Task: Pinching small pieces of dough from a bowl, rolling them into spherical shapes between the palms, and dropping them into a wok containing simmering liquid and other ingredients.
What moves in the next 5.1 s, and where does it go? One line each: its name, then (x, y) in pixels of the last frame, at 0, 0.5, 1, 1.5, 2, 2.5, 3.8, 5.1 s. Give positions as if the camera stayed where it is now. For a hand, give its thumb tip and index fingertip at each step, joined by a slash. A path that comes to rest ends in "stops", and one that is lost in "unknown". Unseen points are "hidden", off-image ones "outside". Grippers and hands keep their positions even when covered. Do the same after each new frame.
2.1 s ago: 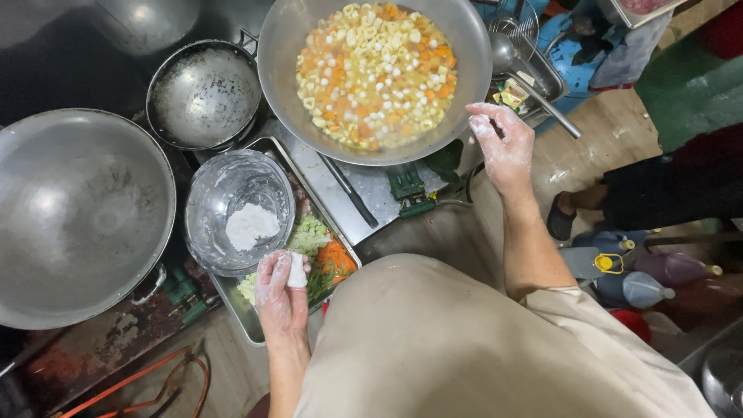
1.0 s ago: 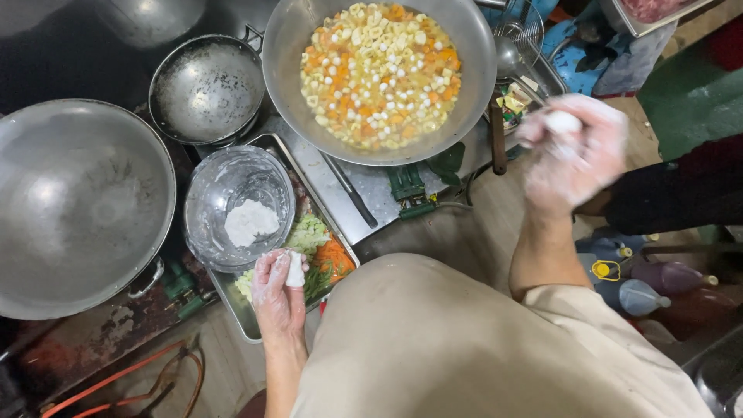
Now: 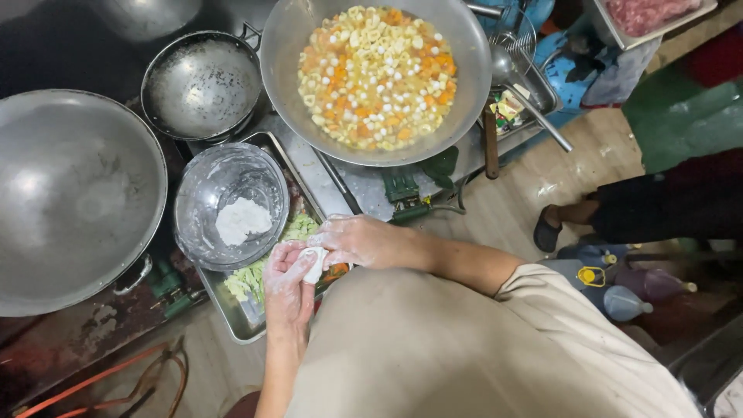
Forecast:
white dough lump: (313, 265) (311, 264) (295, 265) stops
small white dough ball: hidden hidden (355, 204) (373, 205) (376, 214) (379, 214) (384, 211) (395, 200)
left hand: (311, 256)/(301, 247) (314, 250)/(303, 241) (294, 252)/(285, 247) stops
right hand: (321, 266)/(317, 256) (320, 259)/(326, 253) (357, 207)/(344, 197) (370, 206)/(361, 196) (375, 218)/(370, 207) (380, 213)/(372, 209) (383, 212)/(373, 208) (388, 206)/(383, 196)

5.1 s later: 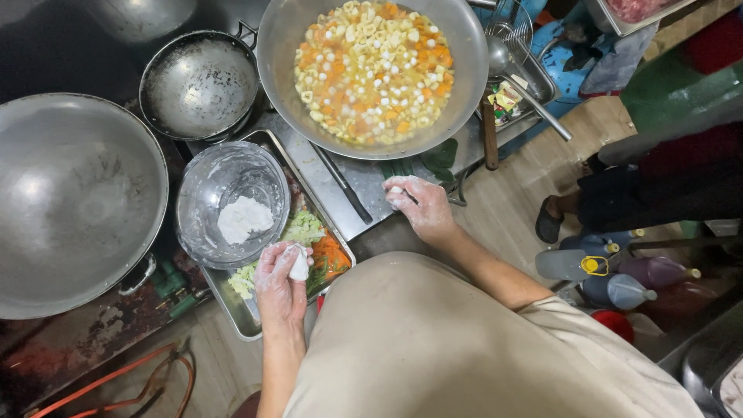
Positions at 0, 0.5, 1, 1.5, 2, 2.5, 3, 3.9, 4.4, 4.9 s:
white dough lump: (298, 264) (298, 266) (300, 267) (304, 263) (317, 261) (326, 262) (307, 260) (292, 256) (293, 236) (304, 247)
small white dough ball: (396, 190) (391, 198) (392, 191) (403, 130) hidden hidden hidden hidden hidden hidden
small white dough ball: hidden hidden hidden hidden hidden hidden (365, 198) (393, 201) (411, 197) (414, 201)
left hand: (294, 250)/(287, 247) (293, 252)/(287, 249) (294, 251)/(288, 249) (298, 249)/(294, 245) (313, 252)/(304, 238) (329, 245)/(320, 237) (307, 248)/(300, 237) (271, 227)/(285, 246) (281, 222)/(298, 215) (290, 225)/(301, 232)
right hand: (390, 196)/(384, 187) (386, 205)/(382, 195) (390, 200)/(384, 186) (399, 136)/(397, 118) (335, 237)/(329, 230) (330, 250)/(336, 245) (366, 204)/(359, 191) (387, 204)/(378, 197) (407, 202)/(397, 198) (414, 207)/(399, 196)

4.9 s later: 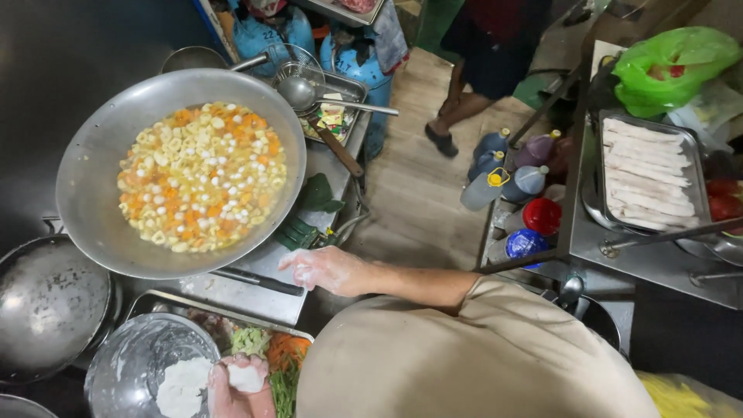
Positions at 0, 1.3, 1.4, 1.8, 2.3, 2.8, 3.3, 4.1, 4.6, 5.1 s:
white dough lump: (245, 376) (296, 335) (299, 337) (294, 356) outside outside outside outside outside (286, 389)
small white dough ball: (298, 268) (321, 207) (317, 208) (313, 219) (294, 274) (298, 309) (293, 311) (145, 173) hidden hidden
left hand: (217, 369)/(232, 367) (272, 331)/(276, 328) (275, 335)/(279, 332) (268, 354)/(272, 351) outside outside outside outside outside (285, 378)/(275, 380)
right hand: (300, 275)/(285, 273) (323, 205)/(312, 214) (319, 205)/(308, 214) (314, 224)/(298, 223) (290, 276)/(287, 282) (294, 309)/(277, 313) (284, 317)/(276, 319) (144, 172)/(135, 183) (133, 175)/(95, 167) (285, 388)/(264, 390)

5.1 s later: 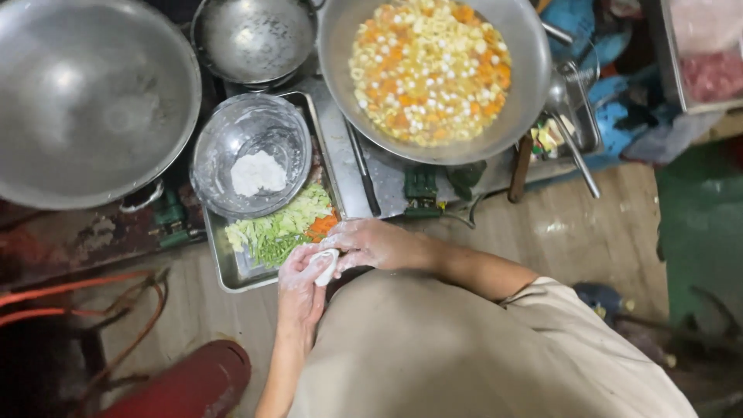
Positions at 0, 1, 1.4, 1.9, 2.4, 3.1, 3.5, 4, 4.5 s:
white dough lump: (326, 267) (314, 269) (317, 268) (290, 263) (280, 279) (304, 274) stops
small white dough ball: hidden (385, 201) (398, 207) (411, 206) (405, 212) (400, 209) (405, 218) (409, 219) (400, 204)
left hand: (328, 258)/(321, 250) (316, 254)/(309, 251) (318, 253)/(310, 251) (286, 245)/(280, 248) (274, 261)/(266, 262) (302, 257)/(298, 255) stops
right hand: (334, 268)/(321, 251) (387, 201)/(374, 196) (396, 205)/(387, 202) (412, 208)/(403, 203) (396, 214)/(397, 212) (401, 209)/(388, 208) (401, 213)/(389, 212) (393, 228)/(404, 217) (407, 206)/(389, 212)

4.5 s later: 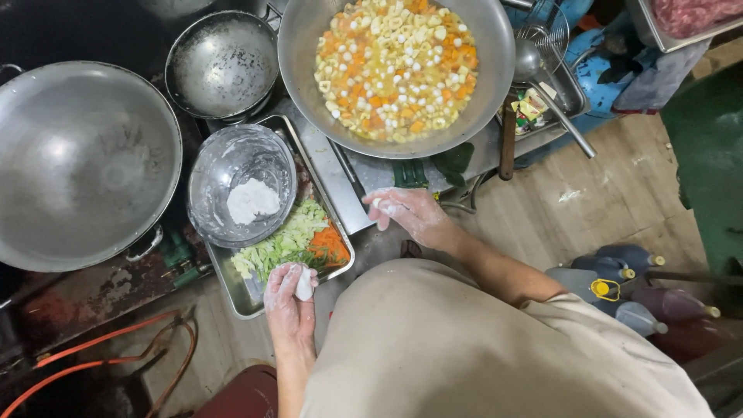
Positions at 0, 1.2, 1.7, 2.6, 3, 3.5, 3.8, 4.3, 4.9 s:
small white dough ball: hidden hidden hidden (378, 207) (430, 164) (428, 168) (425, 172) (429, 171) (446, 175)
left hand: (299, 268)/(290, 271) (290, 285)/(291, 274) (313, 275)/(305, 269) (316, 266)/(309, 263) (310, 268)/(305, 267) (311, 264)/(306, 263) stops
right hand: (383, 204)/(369, 213) outside (327, 269)/(310, 259) (376, 209)/(367, 205) (423, 170)/(421, 156) (426, 168)/(415, 167) (418, 177)/(416, 165) (426, 169)/(414, 165) (443, 169)/(428, 169)

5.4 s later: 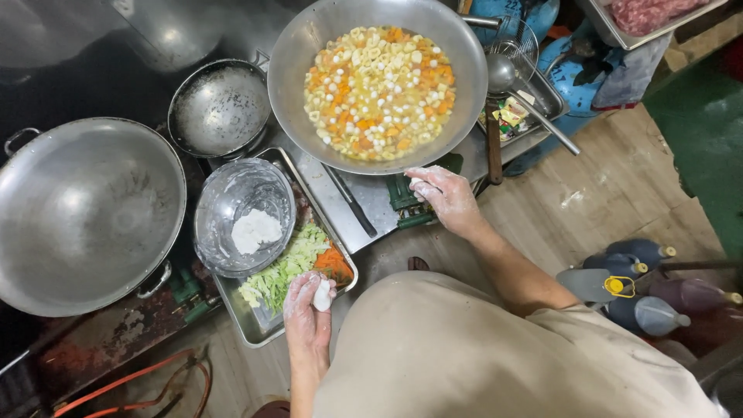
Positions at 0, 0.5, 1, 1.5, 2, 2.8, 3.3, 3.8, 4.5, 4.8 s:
white dough lump: (322, 295) (319, 295) (318, 292) (323, 291) (318, 300) (336, 280) (336, 286) (321, 290) stops
small white dough ball: (416, 182) (415, 190) (416, 182) (428, 169) (542, 68) hidden hidden hidden hidden hidden
small white dough ball: hidden hidden hidden hidden hidden hidden hidden (344, 236) (379, 225) (391, 222)
left hand: (317, 278)/(312, 279) (315, 277)/(310, 277) (312, 275)/(307, 276) (318, 279)/(312, 277) (294, 275)/(310, 294) (328, 271)/(328, 264) (334, 272)/(331, 270) (317, 277)/(312, 276) (322, 297)/(323, 284) (324, 292)/(319, 273)
right hand: (418, 185)/(406, 176) (408, 195)/(409, 188) (415, 180)/(402, 173) (426, 172)/(417, 160) (515, 58)/(523, 55) (339, 268)/(323, 260) (340, 277)/(326, 265) (348, 246)/(338, 235) (378, 234)/(369, 225) (393, 221)/(375, 218)

